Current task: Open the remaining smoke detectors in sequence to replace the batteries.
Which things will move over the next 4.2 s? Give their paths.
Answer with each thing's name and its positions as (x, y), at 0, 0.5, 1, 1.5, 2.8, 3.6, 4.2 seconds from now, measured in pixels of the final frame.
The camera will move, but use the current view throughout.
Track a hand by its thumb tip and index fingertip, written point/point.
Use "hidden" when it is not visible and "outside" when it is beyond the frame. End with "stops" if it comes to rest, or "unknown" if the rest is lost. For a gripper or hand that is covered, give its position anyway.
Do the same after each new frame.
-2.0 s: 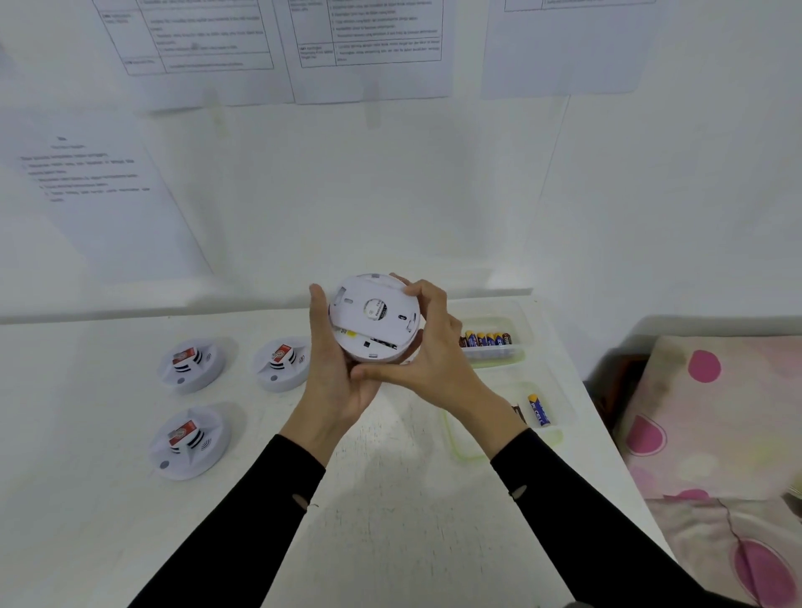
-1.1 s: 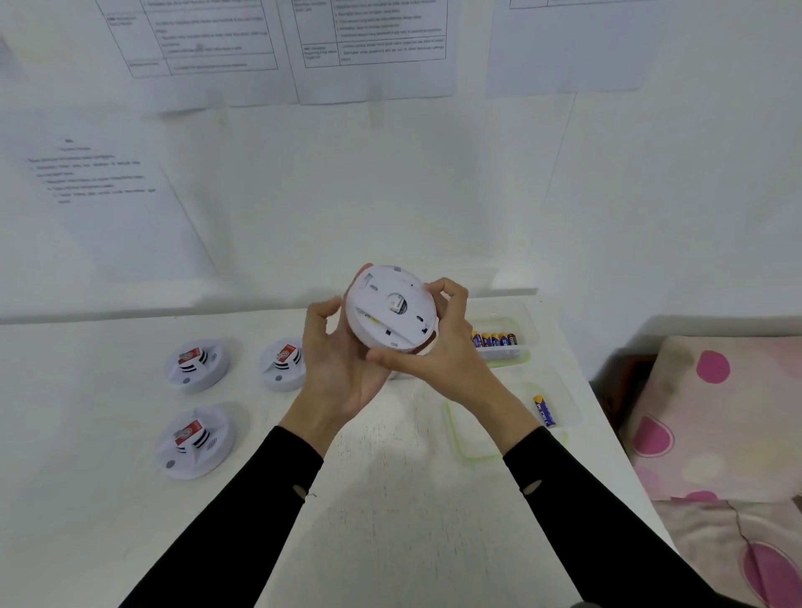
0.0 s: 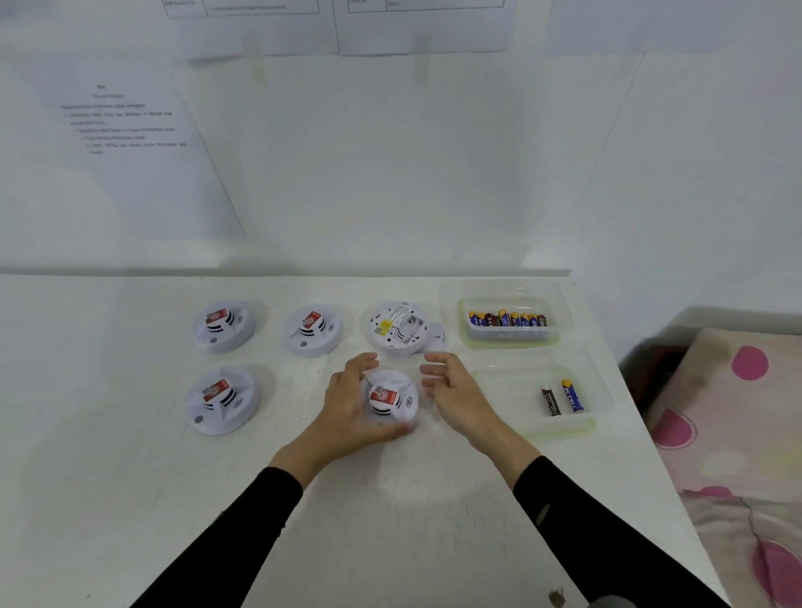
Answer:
white round smoke detector: (397, 327) (404, 318) (475, 308) (483, 302) (487, 309) (481, 309) (479, 304)
black AA battery: (550, 401) (550, 401) (553, 406) (555, 309) (499, 313) (490, 316) (491, 309)
blue and yellow AA battery: (571, 396) (571, 396) (571, 396) (571, 396) hidden hidden (508, 318)
left hand: (411, 424)/(377, 356) (428, 342)/(384, 304) (483, 359)/(459, 275) (491, 352)/(470, 267) (473, 311)/(475, 270) (471, 313)/(471, 271) (472, 308)/(466, 265)
right hand: (440, 383)/(426, 359) (434, 344)/(433, 311) (554, 376)/(548, 370) (572, 299)/(578, 299) (474, 324)/(516, 275) (562, 382)/(552, 369) (510, 310)/(513, 310)

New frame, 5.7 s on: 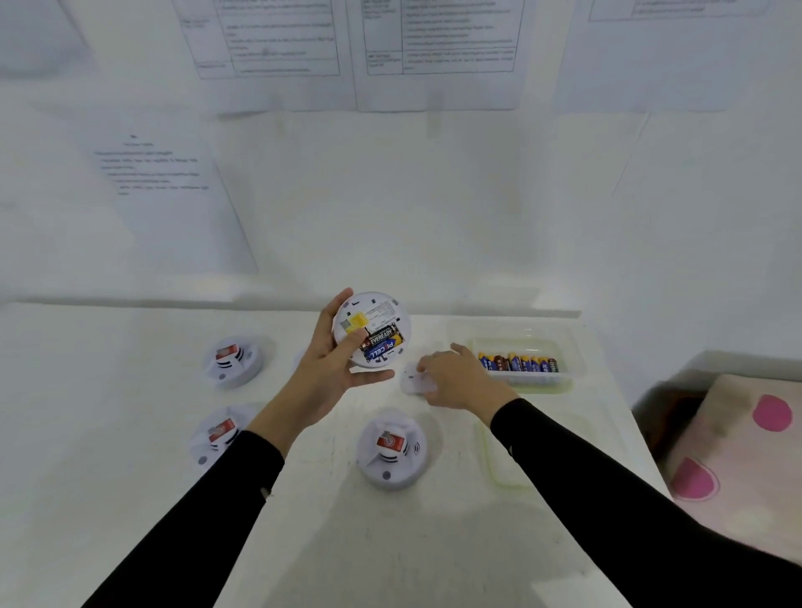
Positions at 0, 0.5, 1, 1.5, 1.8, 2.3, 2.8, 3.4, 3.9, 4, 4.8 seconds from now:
white round smoke detector: (371, 330) (385, 329) (404, 326) (405, 322) (410, 322) (410, 324) (414, 320) (414, 324) (416, 321) (416, 323) (431, 332)
white plastic detector back cover: (417, 380) (443, 304) (410, 324) (409, 322) (414, 322) (414, 323) (418, 321) (418, 326) (422, 325) (422, 327) (433, 331)
left hand: (363, 333)/(356, 293) (355, 310)/(372, 301) (384, 312)/(386, 293) (382, 311)/(384, 292) (390, 312)/(396, 297) (398, 299)/(409, 289) (388, 294)/(405, 281) (382, 294)/(403, 282) (390, 299)/(411, 284) (388, 299)/(409, 284) (407, 317)/(409, 291)
right hand: (425, 394)/(419, 367) (428, 320)/(453, 285) (394, 343)/(419, 300) (400, 347)/(424, 304) (402, 342)/(430, 307) (402, 342)/(422, 299) (395, 332)/(436, 306) (401, 340)/(451, 321) (402, 338)/(456, 332) (402, 339)/(456, 333) (451, 316)/(408, 315)

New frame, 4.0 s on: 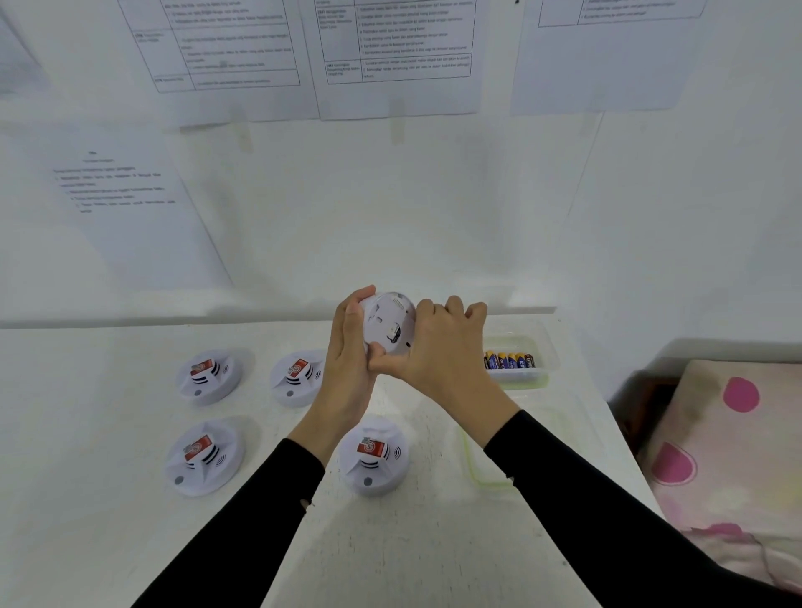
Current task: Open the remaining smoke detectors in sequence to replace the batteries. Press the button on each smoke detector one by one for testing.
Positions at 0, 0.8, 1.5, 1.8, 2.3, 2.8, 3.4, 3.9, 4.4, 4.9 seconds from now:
white round smoke detector: (386, 327) (402, 335) (401, 331) (394, 338) (382, 364) stops
left hand: (357, 305)/(377, 289) (377, 322)/(378, 296) (367, 323)/(376, 301) (357, 329)/(373, 322) (366, 373)/(355, 346) (360, 370)/(363, 358) (358, 377)/(362, 362) (360, 375)/(362, 360) (360, 375)/(365, 358) (360, 374)/(361, 354)
right hand: (373, 344)/(427, 335) (421, 318)/(379, 320) (418, 327)/(395, 314) (420, 354)/(399, 327) (391, 379)/(409, 350) (396, 377)/(406, 344) (379, 395)/(400, 351) (380, 392)/(403, 349) stops

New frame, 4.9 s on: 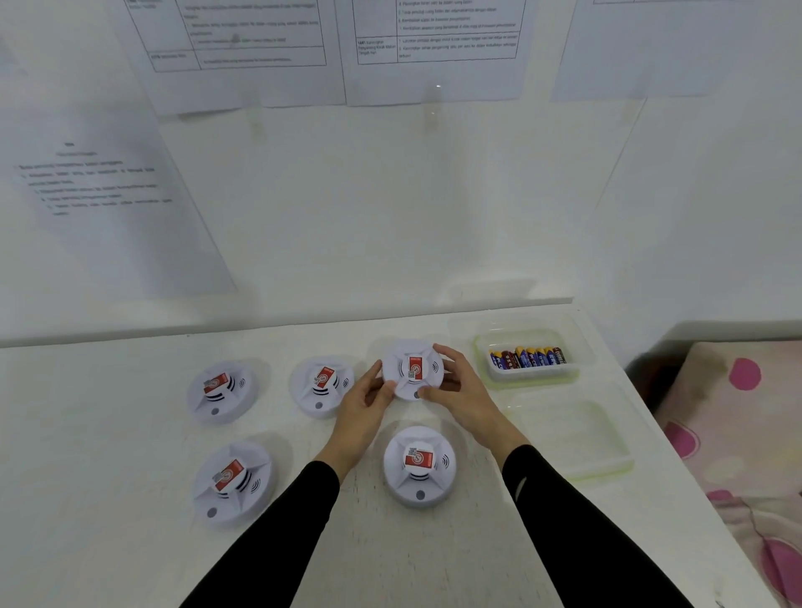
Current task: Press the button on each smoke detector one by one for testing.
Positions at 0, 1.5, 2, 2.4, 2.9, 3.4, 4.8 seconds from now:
left hand: (393, 382)/(390, 360) (393, 384)/(383, 358) (393, 384)/(384, 356) (394, 384)/(385, 356) (392, 384)/(384, 357) (391, 386)/(381, 362) (291, 379)/(282, 364)
right hand: (417, 395)/(429, 351) (432, 386)/(431, 350) (432, 384)/(431, 350) (433, 384)/(431, 350) (431, 383)/(431, 349) (434, 384)/(435, 353) (325, 409)/(355, 383)

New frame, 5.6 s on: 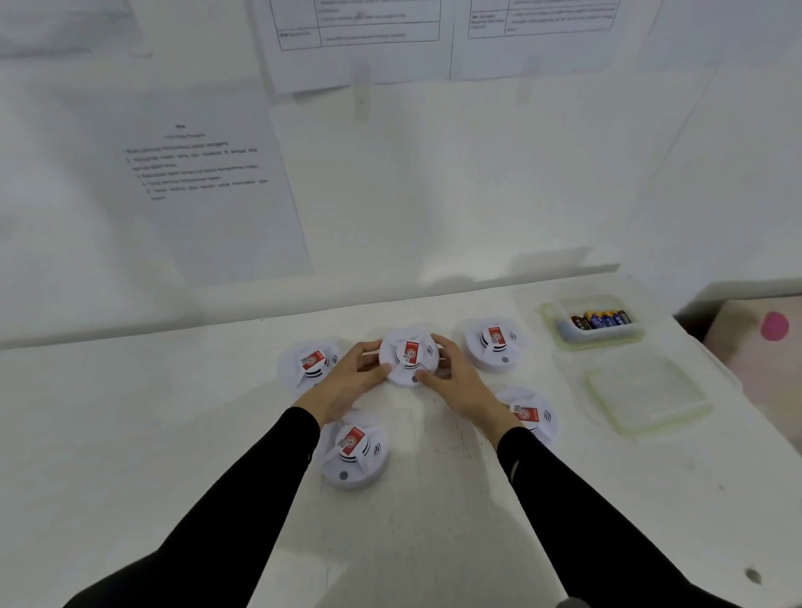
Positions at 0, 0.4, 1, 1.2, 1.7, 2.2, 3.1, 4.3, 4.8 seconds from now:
left hand: (391, 365)/(386, 348) (391, 363)/(386, 345) (390, 364)/(386, 346) (390, 364)/(387, 346) (391, 365)/(387, 345) (390, 364)/(386, 344) (393, 362)/(392, 343) (295, 364)/(303, 377) (290, 380)/(283, 359)
right hand: (417, 376)/(427, 341) (417, 372)/(427, 337) (416, 371)/(426, 336) (416, 371)/(426, 337) (418, 365)/(427, 335) (420, 366)/(428, 336) (419, 363)/(432, 334) (313, 384)/(332, 356) (314, 388)/(329, 347)

